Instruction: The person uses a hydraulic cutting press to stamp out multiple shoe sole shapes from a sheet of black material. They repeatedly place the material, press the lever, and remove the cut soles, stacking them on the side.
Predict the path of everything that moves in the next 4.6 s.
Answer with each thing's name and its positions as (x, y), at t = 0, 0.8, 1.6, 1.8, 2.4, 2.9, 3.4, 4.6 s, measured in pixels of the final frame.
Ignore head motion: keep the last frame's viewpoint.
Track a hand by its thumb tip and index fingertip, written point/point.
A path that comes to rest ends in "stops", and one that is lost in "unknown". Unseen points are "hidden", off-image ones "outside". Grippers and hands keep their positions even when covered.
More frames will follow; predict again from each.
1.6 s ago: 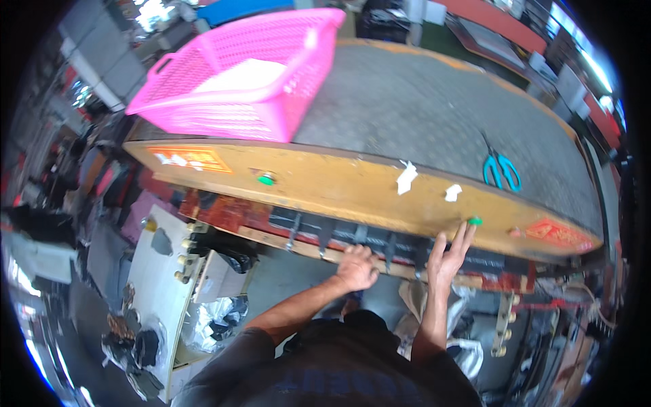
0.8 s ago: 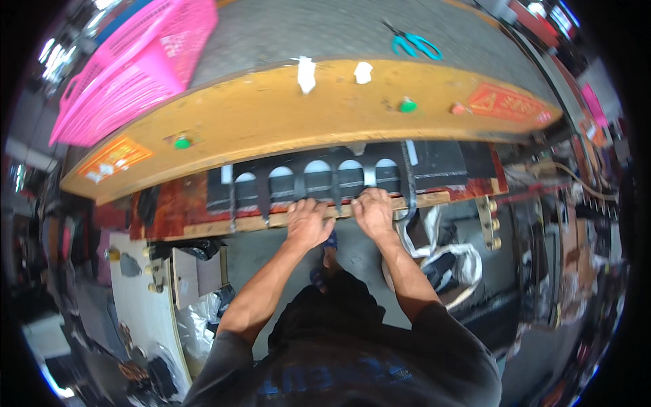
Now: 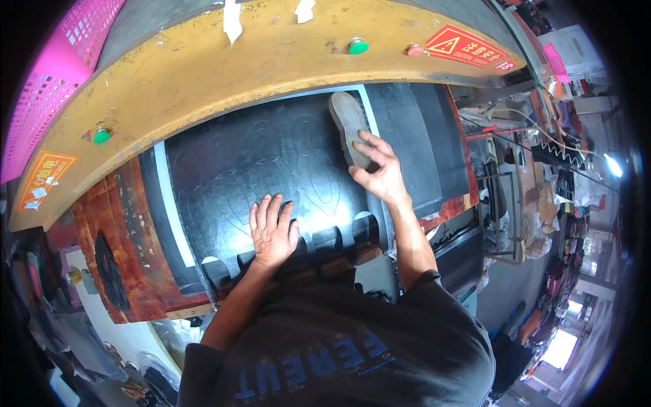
grey sole-shaped cutting die: (351, 129) hidden hidden (339, 98) (357, 125) (412, 176) (415, 181) (414, 182)
red wooden sliding press table: (280, 198) (269, 150) (273, 140) (272, 154) (272, 184) stops
black rubber sheet: (270, 178) (270, 178) (270, 178) (270, 178) (267, 162) (271, 168) (273, 183) (266, 173)
left hand: (295, 224)/(290, 205) (282, 183)/(276, 162) (283, 159)/(270, 143) (279, 186)/(273, 173) (237, 241)/(231, 228) (200, 253)/(201, 256) (202, 270)/(209, 273) (230, 225)/(227, 237)
right hand: (354, 174)/(355, 149) (331, 91)/(356, 60) (321, 144)/(323, 133) (353, 136)/(355, 126) (362, 161)/(365, 134) (407, 198)/(413, 184) (400, 216)/(403, 215) (282, 237)/(247, 224)

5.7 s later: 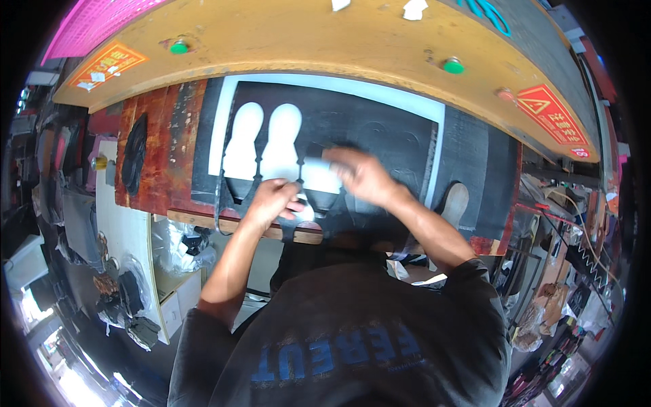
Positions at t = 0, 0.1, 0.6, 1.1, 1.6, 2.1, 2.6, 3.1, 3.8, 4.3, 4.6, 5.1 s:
black rubber sheet: (331, 142) (330, 161) (336, 159) (332, 160) stops
bunch of black cut soles: (361, 193) (375, 111) (365, 201) (426, 165) (469, 146) (367, 145) (345, 159) (389, 161) (421, 233) (278, 149) (245, 198) (121, 149)
black rubber offcuts: hidden hidden hidden hidden hidden hidden hidden (397, 155) (422, 261) (457, 303) (397, 298) hidden
left hand: (295, 184)/(296, 195) (295, 195)/(295, 198) (340, 188)/(335, 198) (378, 210)/(374, 220) (371, 202)/(367, 211) (317, 159)/(322, 133) (326, 172)/(318, 157) (383, 159)/(369, 164) (417, 208)/(396, 225) (263, 120)/(260, 149) (209, 178)/(232, 191) (124, 146)/(117, 145)
right hand: (319, 176)/(325, 152) (378, 126)/(384, 139) (368, 221)/(353, 196) (431, 206)/(420, 184) (491, 158)/(486, 155) (411, 156)/(400, 131) (385, 143)/(383, 135) (426, 172)/(405, 159) (426, 259)/(425, 247) (461, 315)/(458, 309) (404, 273)/(404, 276) (353, 267)/(352, 265)

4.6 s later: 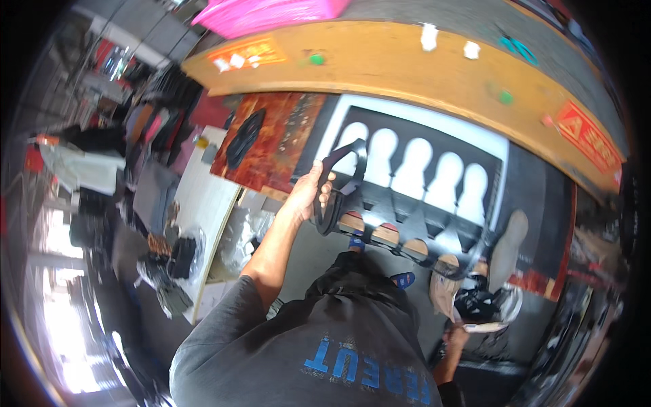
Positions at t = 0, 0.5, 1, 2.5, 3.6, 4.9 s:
black rubber sheet: (412, 183) (412, 183) (412, 183) (363, 345) (337, 391) (337, 391)
black rubber sheet: (470, 388) (470, 388) (470, 388) (470, 388) (470, 388) (452, 386)
bunch of black cut soles: (341, 185) (233, 126) (249, 128) hidden hidden hidden
left hand: (317, 158)/(331, 177) (239, 126)/(232, 124) (251, 148)/(246, 140) (410, 354)/(408, 353) (433, 280)/(429, 275) (448, 362)/(447, 357)
right hand: (456, 320)/(455, 323) (410, 301)/(410, 300) (393, 302)/(391, 307) (288, 398)/(292, 398) (379, 392)/(379, 388) outside

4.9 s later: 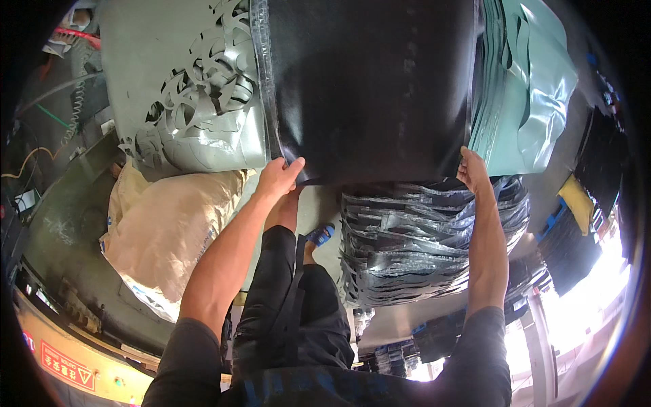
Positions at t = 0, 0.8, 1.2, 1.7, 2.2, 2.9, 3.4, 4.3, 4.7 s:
black rubber sheet: (371, 86) (430, 91) (369, 334) (325, 225) (174, 347) (169, 338) (156, 327) (162, 361) (162, 364)
left hand: (297, 163)/(287, 177) (189, 178)/(188, 249) (142, 369)/(152, 320) (240, 265)/(241, 259) (225, 404)/(226, 394) (181, 375)/(184, 366) (185, 362)/(186, 359) (201, 366)/(196, 369) (204, 368)/(202, 366)
right hand: (461, 146)/(457, 156) (568, 193)/(558, 212) (495, 339)/(503, 312) (437, 220)/(439, 204) outside (123, 363)/(124, 355) (113, 331)/(104, 319) (122, 346)/(97, 330) (140, 356)/(110, 339)

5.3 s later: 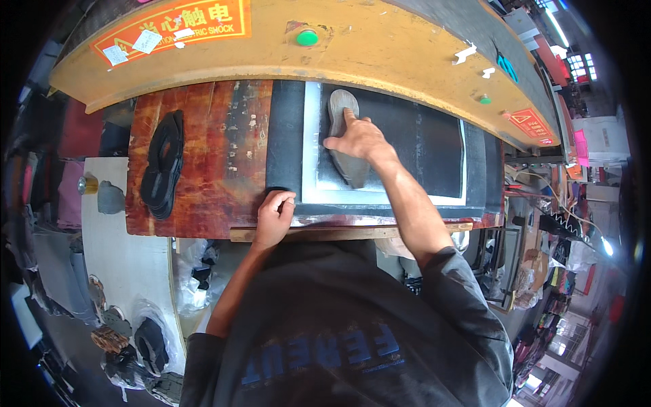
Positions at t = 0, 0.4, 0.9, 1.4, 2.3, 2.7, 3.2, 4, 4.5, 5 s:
grey sole-shaped cutting die: (346, 138) (340, 138) (337, 118) (333, 100) (355, 127) (369, 128) hidden hidden (371, 120) (368, 146)
red wooden sliding press table: (341, 163) (339, 157) (346, 130) (344, 131) (346, 160) (346, 160) (360, 135) (342, 129) (335, 173) (335, 173)
left hand: (290, 200)/(292, 195) (290, 206)/(293, 201) (292, 136)/(292, 134) (293, 125)/(292, 126) (316, 190)/(299, 164) (312, 179)/(298, 154) (336, 145)/(333, 139) (341, 127)/(338, 126) (317, 139)/(303, 128) (313, 174)/(311, 177)
right hand: (330, 145)/(352, 111) (341, 137)/(361, 119) (295, 57)/(284, 60) (357, 139)/(358, 138) (360, 170)/(362, 140) (359, 161)/(365, 139) (457, 110)/(465, 107) (387, 133)/(386, 131) (382, 145)/(392, 127) (357, 183)/(368, 158)

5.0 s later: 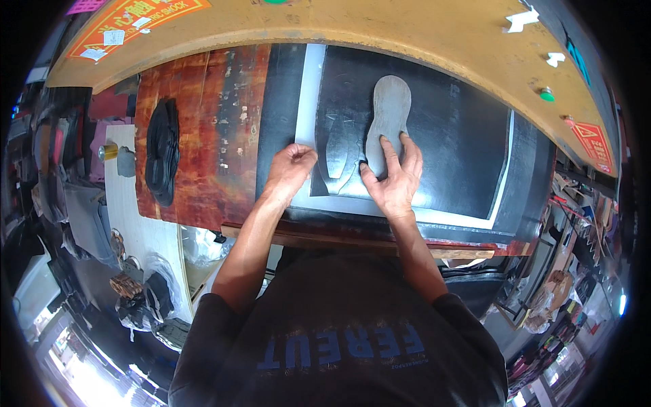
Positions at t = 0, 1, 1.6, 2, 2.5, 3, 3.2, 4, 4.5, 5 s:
grey sole-shaped cutting die: (388, 124) (385, 126) (440, 131) (429, 96) (430, 97) (430, 99) (434, 107) (428, 90) hidden hidden
red wooden sliding press table: (361, 148) (361, 148) (361, 148) (364, 128) (372, 119) (367, 141) (365, 151) (371, 122) (382, 105) (374, 104)
black rubber sheet: (412, 132) (413, 133) (415, 113) (415, 113) (415, 113) (415, 113) (415, 113) (415, 113) hidden hidden
left hand: (315, 152)/(314, 154) (306, 145)/(307, 142) (294, 183)/(295, 178) (348, 151)/(348, 147) (375, 114)/(363, 121) (362, 170)/(352, 176) (358, 188)/(349, 194) (356, 142)/(349, 144) (370, 92)/(365, 92) (373, 98)/(365, 101)
right hand: (366, 168)/(383, 140) (365, 171)/(380, 142) (416, 165)/(429, 147) (420, 115)/(448, 102) (429, 113)/(448, 101) (410, 112)/(443, 90) (410, 129)/(436, 105) (477, 116)/(484, 109) (465, 108)/(475, 100) (441, 118)/(442, 116)

